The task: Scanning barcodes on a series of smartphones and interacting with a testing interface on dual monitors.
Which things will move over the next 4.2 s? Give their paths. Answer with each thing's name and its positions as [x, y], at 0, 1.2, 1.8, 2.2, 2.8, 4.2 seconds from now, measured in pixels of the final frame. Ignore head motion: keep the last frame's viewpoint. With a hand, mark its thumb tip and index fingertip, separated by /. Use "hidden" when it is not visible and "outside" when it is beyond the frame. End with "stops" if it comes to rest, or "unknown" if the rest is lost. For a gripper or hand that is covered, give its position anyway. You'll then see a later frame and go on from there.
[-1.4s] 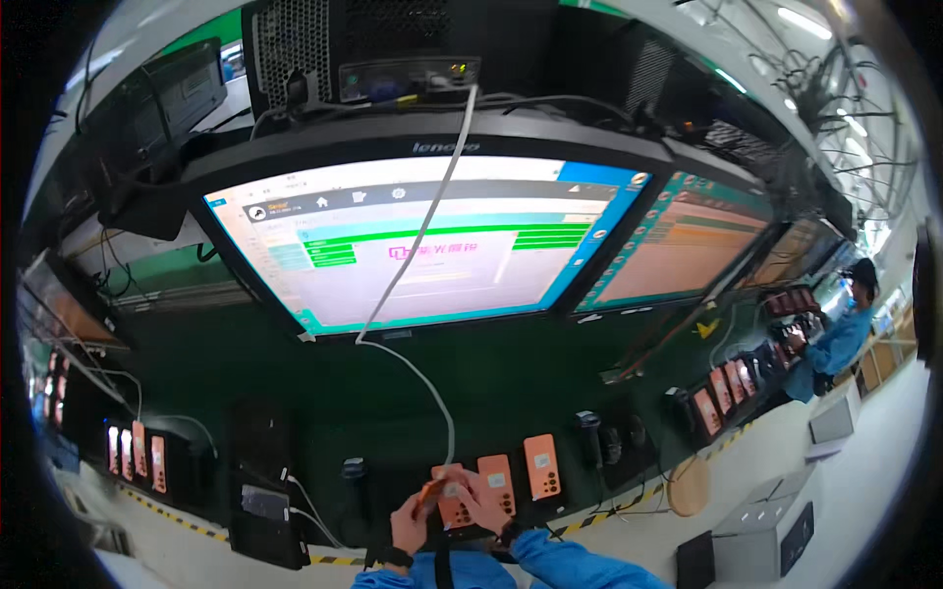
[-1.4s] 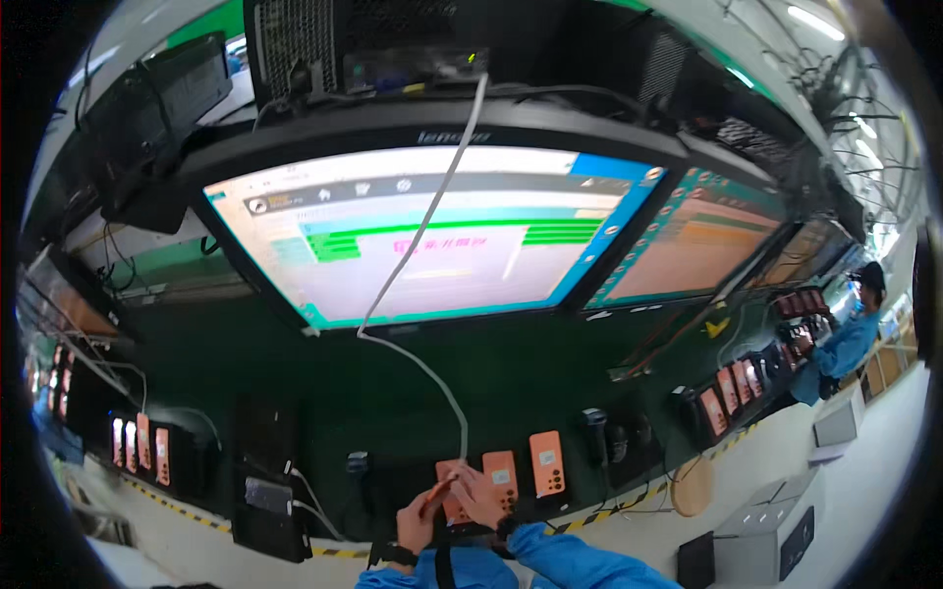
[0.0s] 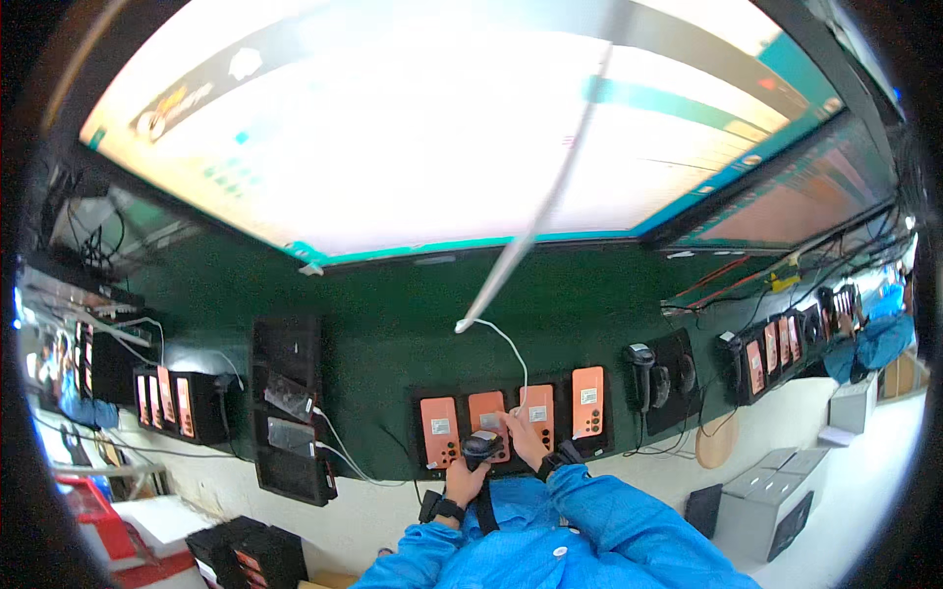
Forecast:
orange smartphone: [488, 417] [497, 425] [510, 434] [497, 435] [476, 403] [485, 415]
orange smartphone: [588, 402] [588, 402] [588, 402] [588, 402] [580, 397] [550, 427]
black barcode scanner: [480, 448] [372, 389] stops
white USB cable: [464, 324] [458, 329] [422, 287] [373, 326] [448, 287] [448, 287]
left hand: [489, 464]/[477, 458] [474, 427]/[460, 401] [497, 436]/[499, 424] [488, 439]/[489, 427] [495, 448]/[492, 429] [561, 460]/[538, 419]
right hand: [506, 418]/[504, 415] [509, 410]/[512, 414] [514, 431]/[514, 425] [510, 441]/[509, 425] [573, 420]/[581, 404] [588, 383]/[578, 391]

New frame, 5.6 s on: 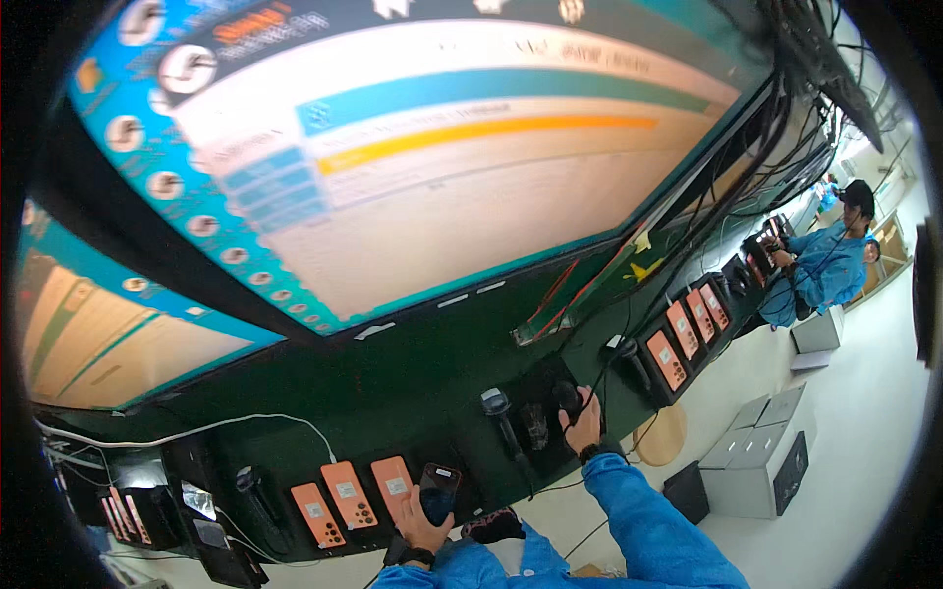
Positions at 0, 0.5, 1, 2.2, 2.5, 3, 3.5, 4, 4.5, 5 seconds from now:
right hand: [564, 413]/[584, 390] [551, 416]/[558, 394] stops

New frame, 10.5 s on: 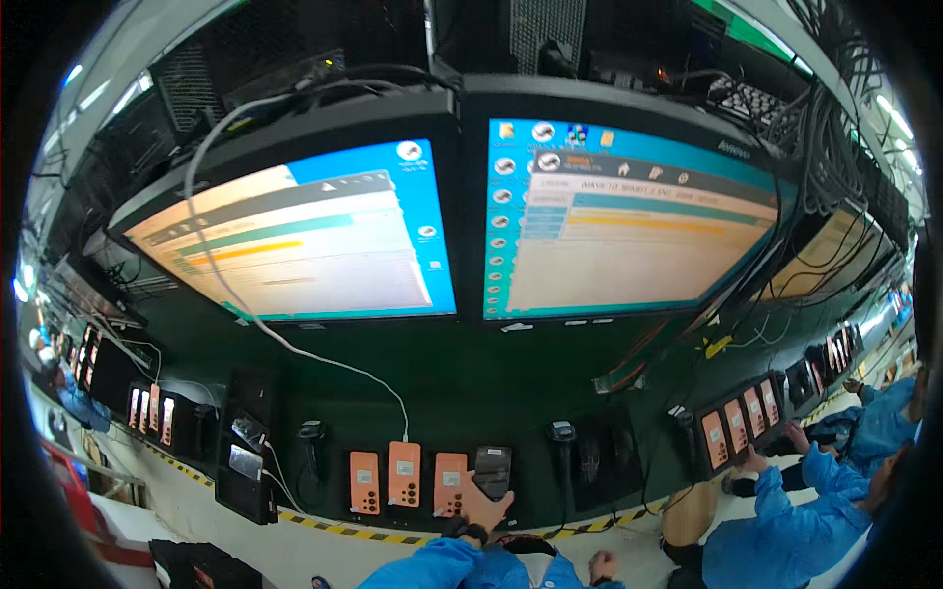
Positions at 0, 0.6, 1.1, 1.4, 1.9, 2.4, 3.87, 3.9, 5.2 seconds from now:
orange smartphone: [492, 471] [472, 465] [470, 468] [474, 475] [474, 475] [474, 475] hidden hidden hidden
orange smartphone: hidden hidden hidden hidden hidden [135, 430] [167, 434] [164, 435] hidden
white USB cable: hidden hidden hidden hidden hidden [85, 360] [134, 362] [131, 365] [136, 379]
left hand: [512, 494]/[475, 473] [484, 484]/[472, 476] [480, 498]/[480, 491] [407, 544]/[403, 539] outside outside [135, 448]/[136, 446] [135, 448]/[137, 446] [149, 388]/[145, 375]
right hand: [599, 552]/[598, 551] [578, 534]/[577, 533] [569, 542]/[567, 542] [535, 532]/[536, 532] [356, 556]/[362, 549] [234, 576]/[236, 575] [165, 402]/[172, 406] [163, 406]/[168, 408] [188, 385]/[192, 379]

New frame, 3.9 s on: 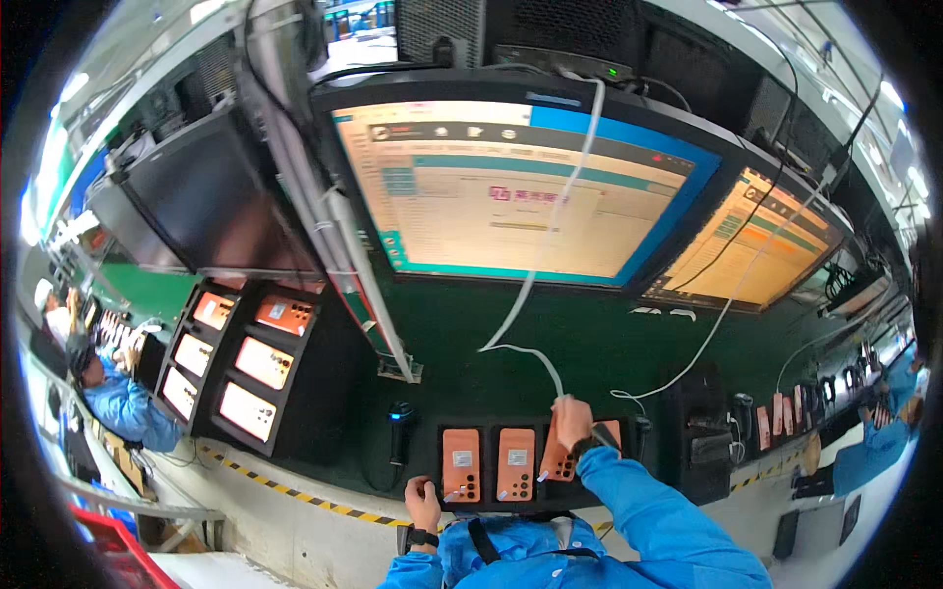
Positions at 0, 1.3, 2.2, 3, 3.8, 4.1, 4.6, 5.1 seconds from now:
orange smartphone: [558, 448] hidden [571, 311] stops
white USB cable: [486, 348] [413, 366] [698, 334] [486, 327] [501, 296] [400, 303] [434, 310] [418, 305]
barcode scanner with blue light: [399, 420] [399, 420] [427, 459] [441, 471] [409, 421] stops
left hand: [428, 484]/[427, 480] [453, 381]/[439, 361] [436, 490]/[431, 481] [447, 502]/[439, 494] [482, 455]/[466, 422] [491, 460]/[464, 428] [495, 474]/[459, 444] [494, 477]/[462, 451]
right hand: [554, 406]/[557, 408] [592, 372]/[597, 364] [599, 544]/[595, 549] [563, 471]/[552, 483] [532, 431]/[526, 429] [488, 417]/[487, 412] [477, 454]/[475, 449] [477, 461]/[475, 455]

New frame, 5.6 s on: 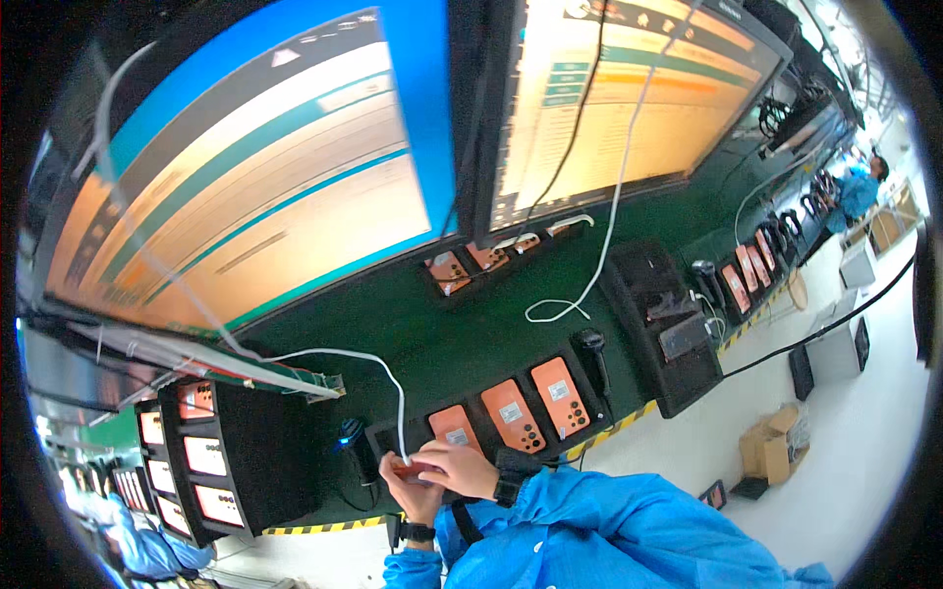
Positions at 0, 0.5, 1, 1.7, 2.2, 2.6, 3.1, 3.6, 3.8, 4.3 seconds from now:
white USB cable: [250, 355] [282, 352] stops
orange smartphone: [414, 470] [398, 435] [396, 436] [401, 444] [401, 444] [401, 444] [401, 444] [401, 444] [401, 444] hidden
black barcode scanner: [591, 348] [591, 351] [596, 394] [607, 368] [578, 368] [591, 366] [592, 366] [590, 364] [586, 365] [581, 369]
left hand: [439, 470]/[391, 455] [443, 455]/[426, 431] [445, 448]/[436, 434] [492, 428]/[482, 420] [543, 427]/[530, 411] [551, 426]/[537, 407] [554, 446]/[548, 431] [470, 445]/[461, 431] [480, 445]/[460, 426] [469, 447]/[458, 429]
right hand: [423, 474]/[417, 459] [598, 367]/[611, 359] [598, 420]/[596, 416] [601, 388]/[604, 384] [575, 391]/[584, 376] [588, 384]/[605, 367] [573, 400]/[584, 377] [574, 391]/[582, 380] [569, 393]/[578, 382] [564, 399]/[573, 387]

